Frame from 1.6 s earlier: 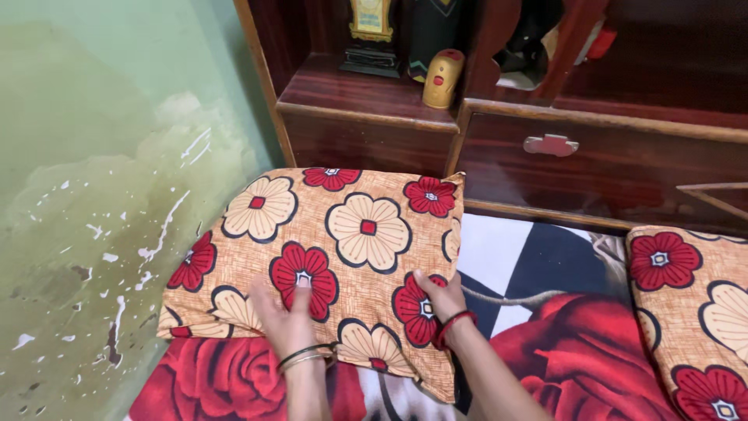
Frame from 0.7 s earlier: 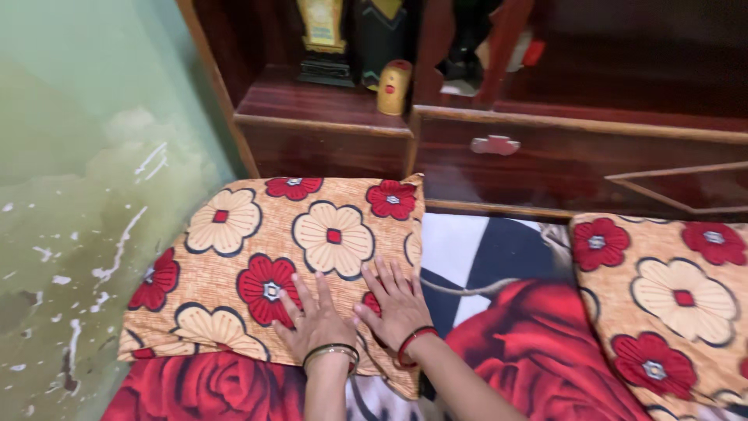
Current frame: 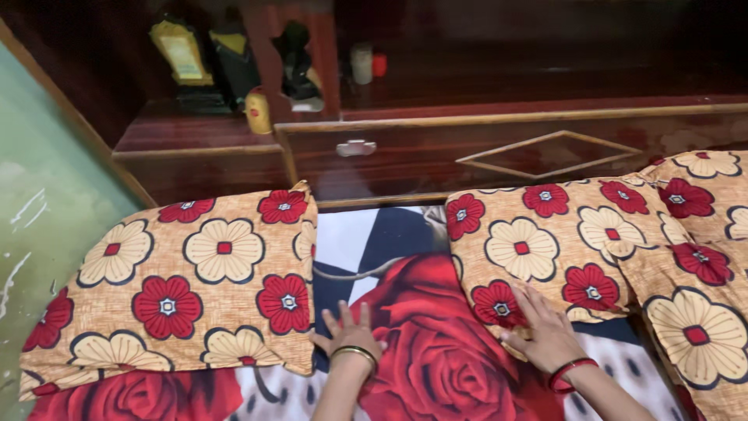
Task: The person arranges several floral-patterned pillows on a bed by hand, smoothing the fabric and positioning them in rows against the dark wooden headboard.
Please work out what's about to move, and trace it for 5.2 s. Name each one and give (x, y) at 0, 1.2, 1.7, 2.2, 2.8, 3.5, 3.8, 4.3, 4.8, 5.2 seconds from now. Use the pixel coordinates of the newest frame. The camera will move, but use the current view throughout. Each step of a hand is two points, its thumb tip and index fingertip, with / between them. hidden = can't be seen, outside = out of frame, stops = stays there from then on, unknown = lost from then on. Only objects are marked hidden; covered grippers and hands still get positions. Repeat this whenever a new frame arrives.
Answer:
tan floral pillow with striped seam: (552, 251) (551, 254) (568, 243) (458, 266) (446, 284) (470, 280) (477, 276) (468, 271) (486, 252) (481, 244)
left hand: (385, 344)/(362, 301) (502, 262)/(497, 265) (551, 245)/(545, 233) (373, 279)/(375, 262) (358, 319)/(359, 326) (409, 312)/(399, 289) (446, 313)/(429, 274) (421, 303)/(404, 271) (466, 319)/(457, 284) (392, 304)/(388, 280)
right hand: (502, 335)/(516, 283) (568, 299)/(574, 299) (628, 282)/(612, 277) (606, 291)/(594, 285) (547, 300)/(527, 302) (536, 320)/(564, 300) (521, 316)/(547, 298) (498, 329)/(521, 293) (509, 321)/(518, 283) (608, 283)/(556, 256)

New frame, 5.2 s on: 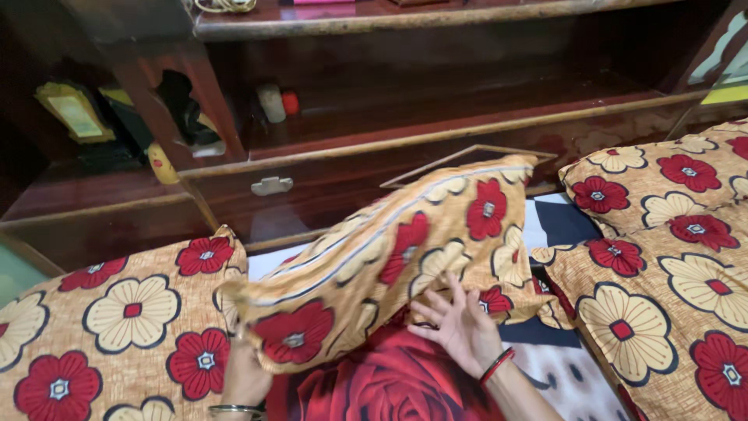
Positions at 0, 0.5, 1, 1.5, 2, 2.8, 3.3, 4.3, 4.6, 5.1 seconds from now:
tan floral pillow with striped seam: (395, 263) (398, 285) (421, 301) (433, 303) (418, 303) (419, 323) (412, 326) (405, 303) (408, 314) (399, 317)
left hand: (284, 343)/(278, 317) (265, 341)/(286, 323) (377, 344)/(380, 300) (367, 340)/(368, 311) (362, 327)/(355, 300) (388, 385)/(372, 327) (292, 369)/(286, 335) (305, 379)/(303, 378) (303, 387)/(303, 390) (294, 377)/(295, 377)
right hand: (480, 292)/(447, 269) (451, 297)/(445, 289) (447, 277)/(474, 246) (442, 295)/(482, 261) (447, 301)/(451, 281) (442, 320)/(453, 283) (435, 336)/(452, 298) (338, 420)/(321, 381) (312, 413)/(302, 371) (310, 411)/(295, 375)

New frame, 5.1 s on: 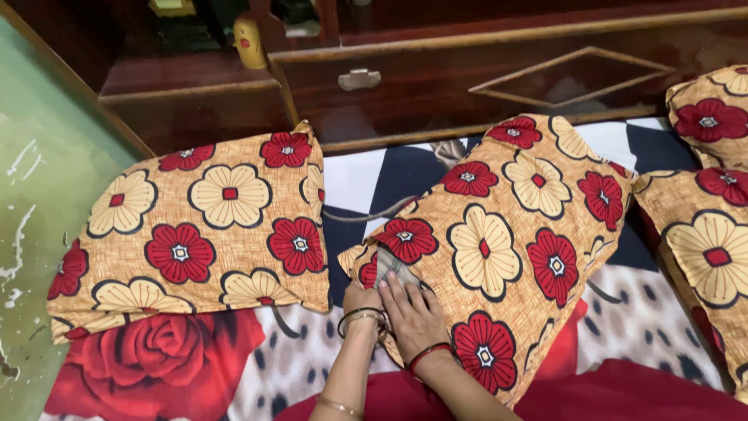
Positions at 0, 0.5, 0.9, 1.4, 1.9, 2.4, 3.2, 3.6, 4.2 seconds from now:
tan floral pillow with striped seam: (497, 240) (509, 245) (511, 231) (502, 236) (491, 243) (502, 237) (494, 231) (489, 234) (503, 226)
left hand: (373, 283)/(373, 283) (375, 289)/(383, 267) (367, 262)/(366, 245) (414, 319)/(416, 305) (445, 322)/(422, 284) (446, 307)/(437, 293) (426, 284)/(421, 265) (369, 284)/(325, 273) (416, 284)/(422, 280)
right hand: (397, 315)/(385, 280) (411, 289)/(392, 255) (417, 278)/(404, 242) (440, 322)/(421, 283) (480, 327)/(487, 278) (472, 294)/(470, 288) (432, 308)/(422, 296) (442, 306)/(438, 286) (464, 289)/(453, 260)

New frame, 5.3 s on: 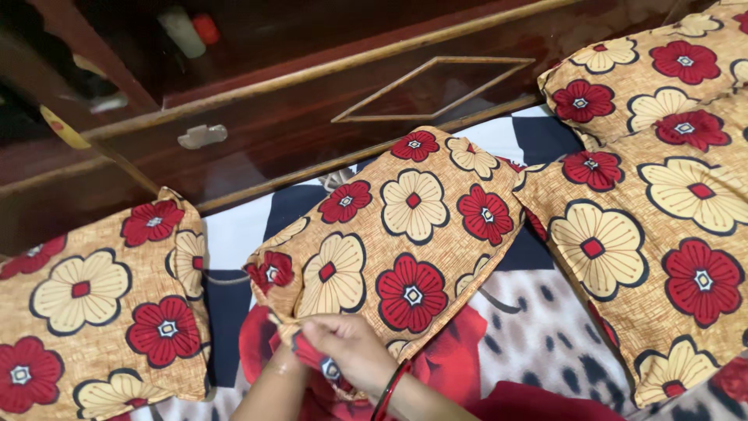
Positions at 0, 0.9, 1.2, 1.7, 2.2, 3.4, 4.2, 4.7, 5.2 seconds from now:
left hand: (313, 279)/(327, 264) (301, 275)/(288, 267) (343, 264)/(336, 257) (326, 331)/(319, 326) (338, 316)/(336, 309) (285, 284)/(253, 277) (241, 308)/(211, 290) (344, 270)/(332, 241) (330, 297)/(291, 301)
right hand: (309, 328)/(291, 338) (333, 313)/(326, 323) (320, 330)/(309, 334) (340, 296)/(330, 301) (334, 303)/(319, 302) (355, 326)/(347, 319) (361, 318)/(353, 310) (363, 312)/(359, 304) (422, 269)/(434, 252)

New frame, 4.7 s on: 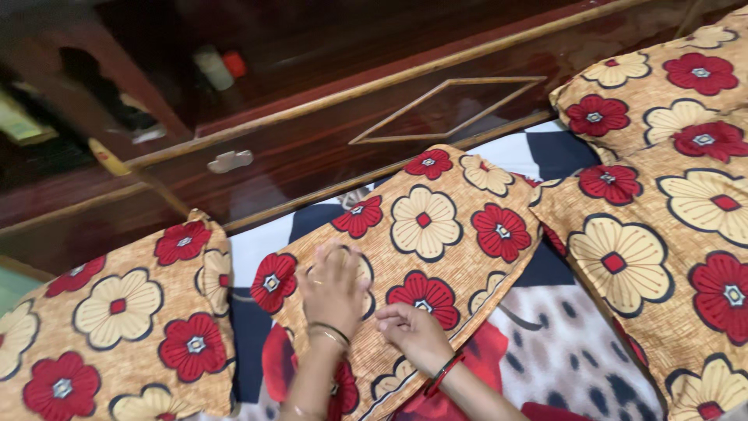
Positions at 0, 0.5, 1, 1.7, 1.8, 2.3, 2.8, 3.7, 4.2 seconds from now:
tan floral pillow with striped seam: (397, 271) (402, 267) (383, 253) (333, 261) (333, 263) stops
left hand: (361, 283)/(350, 253) (348, 310)/(309, 312) (308, 286)/(289, 268) (206, 332)/(192, 342) (202, 345)/(187, 353) (260, 266)/(245, 242) (252, 260)/(222, 257) (367, 279)/(327, 242) (374, 299)/(331, 253)
right hand: (381, 326)/(376, 317) (440, 282)/(453, 265) (435, 299)/(441, 285) (424, 307)/(426, 294) (427, 304)/(428, 290) (428, 307)/(430, 296) (428, 311)/(429, 299) (451, 288)/(462, 265) (468, 268)/(479, 237)

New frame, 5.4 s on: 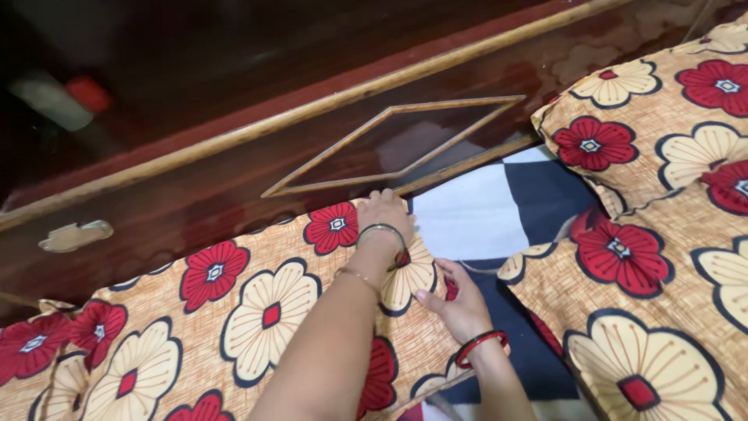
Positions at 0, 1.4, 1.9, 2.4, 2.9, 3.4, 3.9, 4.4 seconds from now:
tan floral pillow with striped seam: (251, 339) (251, 339) (251, 339) (251, 339) (251, 339) (252, 380) (230, 398) (173, 419)
left hand: (415, 220)/(396, 203) (401, 243)/(394, 215) (404, 335)/(404, 295) outside/(356, 379) outside outside outside outside
right hand: (418, 294)/(432, 262) (409, 291)/(409, 261) (411, 350)/(418, 303) outside/(464, 362) (404, 393)/(439, 335) (424, 371)/(454, 327) (405, 401)/(428, 341) (355, 407)/(396, 331)

